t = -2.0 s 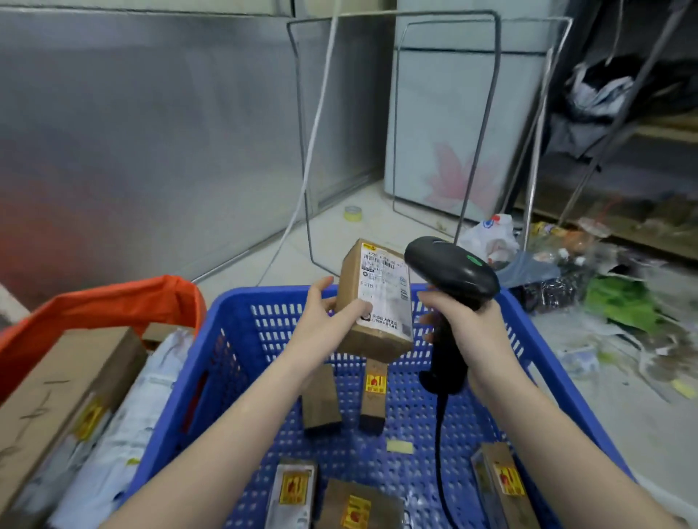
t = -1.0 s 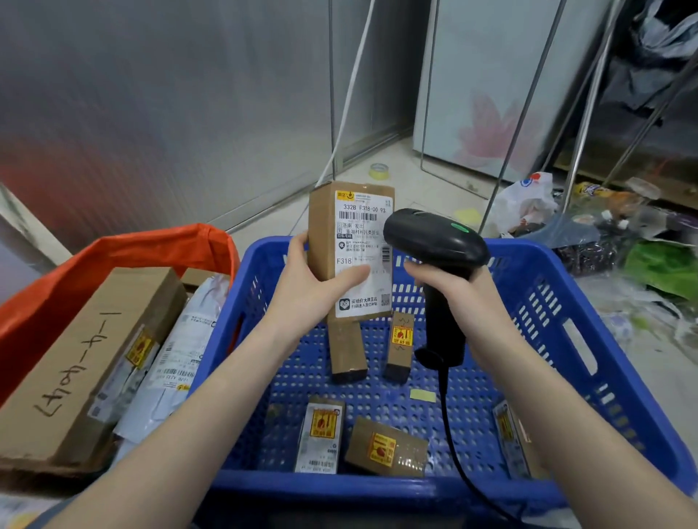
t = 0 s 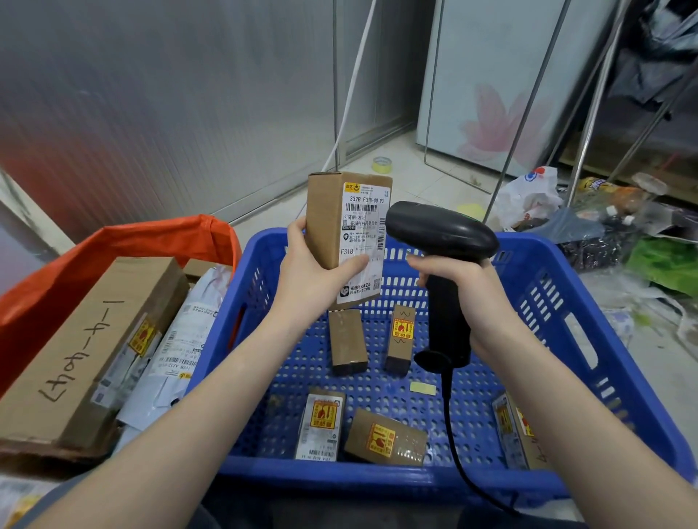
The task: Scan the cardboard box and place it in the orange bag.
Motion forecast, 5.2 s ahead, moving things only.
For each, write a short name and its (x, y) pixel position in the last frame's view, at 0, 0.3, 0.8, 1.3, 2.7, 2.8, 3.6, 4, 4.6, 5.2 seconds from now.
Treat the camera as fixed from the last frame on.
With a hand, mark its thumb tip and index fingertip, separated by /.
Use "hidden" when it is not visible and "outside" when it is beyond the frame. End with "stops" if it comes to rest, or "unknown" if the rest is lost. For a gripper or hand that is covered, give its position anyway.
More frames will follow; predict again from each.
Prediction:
black handheld barcode scanner: (445, 259) (442, 256) (398, 235) (146, 247) outside outside (487, 273) (518, 310) (470, 335) (476, 325)
cardboard box with white shipping label: (349, 239) (345, 237) (285, 208) outside outside outside hidden hidden hidden hidden
left hand: (364, 255)/(318, 214) (361, 253)/(313, 212) (305, 228)/(250, 184) (0, 294)/outside outside outside (380, 263)/(393, 240) (425, 298)/(422, 277) (420, 348)/(392, 316) (425, 348)/(404, 318)
right hand: (408, 257)/(423, 272) (401, 258)/(403, 253) (356, 237)/(361, 222) (66, 257)/(105, 220) outside outside (439, 278)/(451, 291) (488, 311)/(498, 322) (449, 335)/(459, 344) (454, 323)/(461, 333)

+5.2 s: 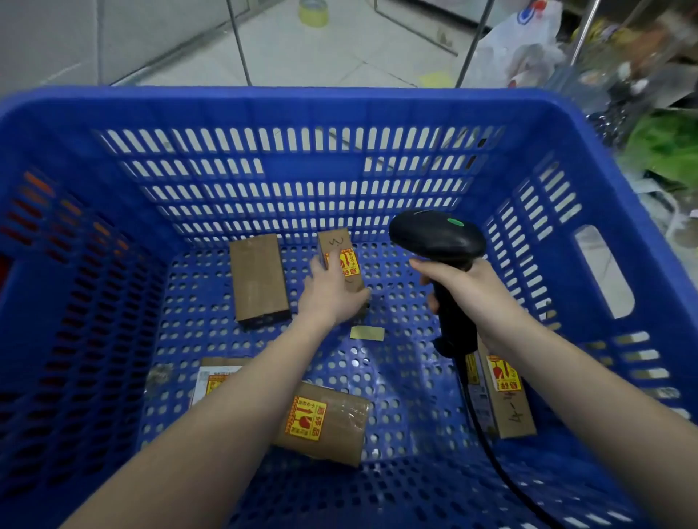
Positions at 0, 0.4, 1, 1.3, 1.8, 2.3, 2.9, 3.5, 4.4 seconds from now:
black handheld barcode scanner: (444, 260) (428, 265) (461, 109) hidden hidden outside hidden hidden hidden
fragile-sticker box with handwritten squiggles: (342, 267) (342, 267) (336, 153) outside outside (178, 9) (132, 17) outside outside
left hand: (368, 287)/(338, 245) (372, 285)/(318, 245) (344, 158)/(289, 105) outside unknown
right hand: (409, 258)/(419, 273) (400, 264)/(408, 269) (389, 102)/(402, 100) unknown

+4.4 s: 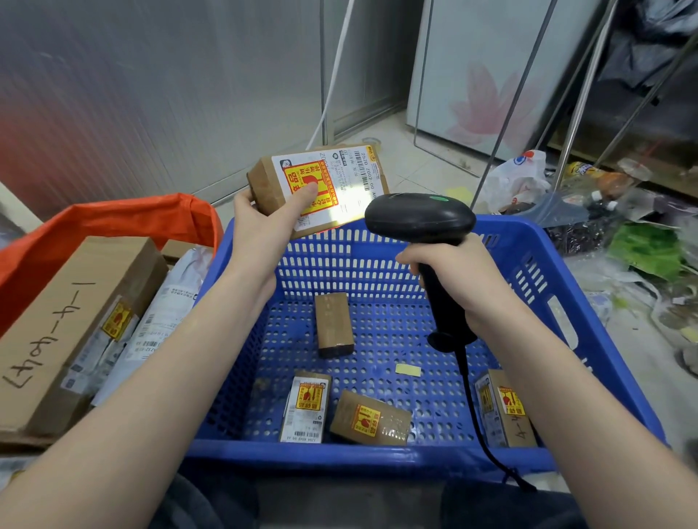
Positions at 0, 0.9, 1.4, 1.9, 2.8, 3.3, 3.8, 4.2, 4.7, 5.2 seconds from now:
black handheld barcode scanner: (428, 244) (431, 240) (367, 237) (179, 290) (160, 305) (337, 257) (535, 281) (585, 320) (552, 338) (540, 342)
fragile-sticker box with handwritten squiggles: (318, 190) (316, 193) (276, 171) (78, 278) (111, 315) (114, 323) stops
left hand: (310, 185)/(274, 184) (310, 187)/(273, 184) (266, 162)/(214, 163) (61, 288)/outside (116, 330)/(68, 294) (265, 253)/(228, 193) (458, 269)/(441, 212) (496, 328)/(483, 280) (486, 366)/(496, 327) (484, 398)/(521, 377)
right hand: (399, 256)/(415, 265) (402, 248)/(409, 254) (327, 236)/(336, 219) (140, 301)/(148, 288) (130, 315)/(130, 302) (312, 278)/(316, 277) (508, 294)/(521, 312) (552, 325)/(561, 331) (531, 345)/(540, 354) (512, 343)/(517, 348)

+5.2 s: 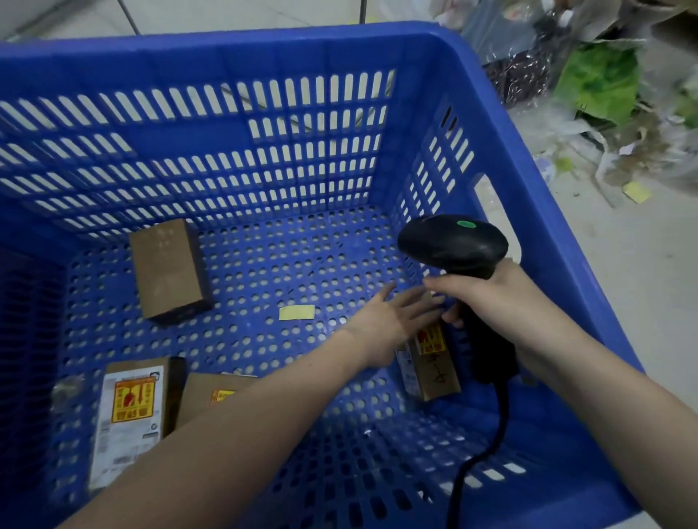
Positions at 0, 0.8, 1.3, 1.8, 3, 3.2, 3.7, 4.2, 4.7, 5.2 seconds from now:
black handheld barcode scanner: (461, 268) (485, 169) hidden hidden hidden hidden hidden hidden hidden hidden
fragile-sticker box marked 4-4: (428, 354) (327, 254) outside outside outside outside outside outside outside outside
left hand: (394, 340)/(441, 301) (268, 265)/(305, 203) unknown
right hand: (418, 274)/(425, 284) (404, 184)/(429, 169) unknown

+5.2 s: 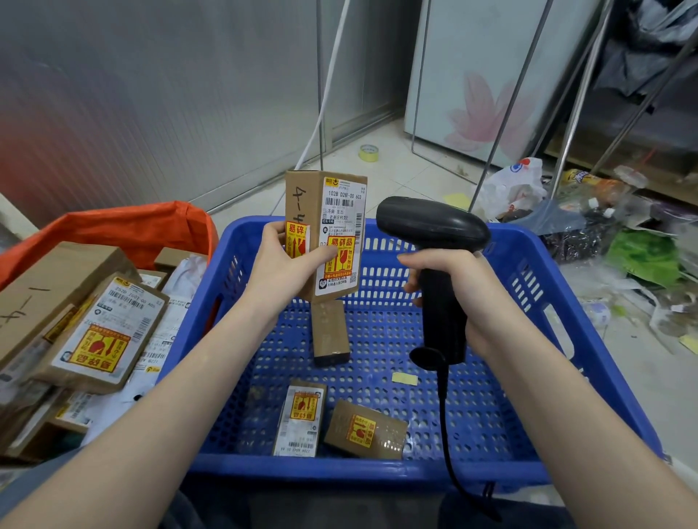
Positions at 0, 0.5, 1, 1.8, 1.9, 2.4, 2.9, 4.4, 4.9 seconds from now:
black handheld barcode scanner: (436, 252) (406, 260) (231, 241) outside outside outside (297, 273) (398, 362) (414, 317)
fragile-sticker box marked 4-4: (326, 235) (318, 215) (205, 224) (55, 421) (68, 469) outside outside hidden hidden
taped cardboard box with fragile stickers: (366, 431) (366, 431) (366, 431) (366, 431) (366, 431) (366, 431) (366, 431) (370, 428) (365, 345)
left hand: (333, 244)/(300, 220) (309, 225)/(270, 191) (128, 231)/(97, 184) outside outside outside (178, 291)/(189, 264) (351, 458)/(379, 399) (352, 379)/(363, 321)
right hand: (396, 258)/(403, 270) (368, 259)/(371, 260) (182, 253)/(194, 247) outside outside outside (261, 297)/(282, 306) (380, 370)/(386, 374) (394, 324)/(399, 329)

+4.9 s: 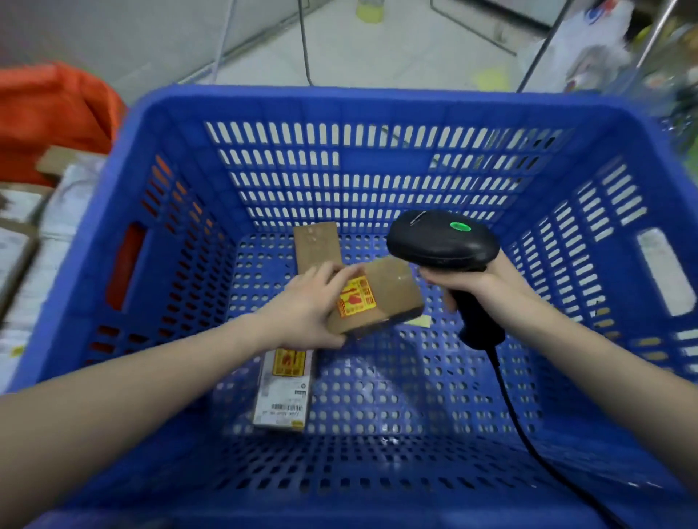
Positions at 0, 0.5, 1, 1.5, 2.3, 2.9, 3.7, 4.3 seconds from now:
black handheld barcode scanner: (450, 259) hidden hidden outside (527, 142) (529, 157) (530, 158) (455, 136)
taped cardboard box with fragile stickers: (369, 296) hidden hidden hidden outside outside hidden hidden
left hand: (350, 337)/(364, 258) outside (306, 117)/(394, 63) (338, 81)/(330, 84) outside outside outside outside

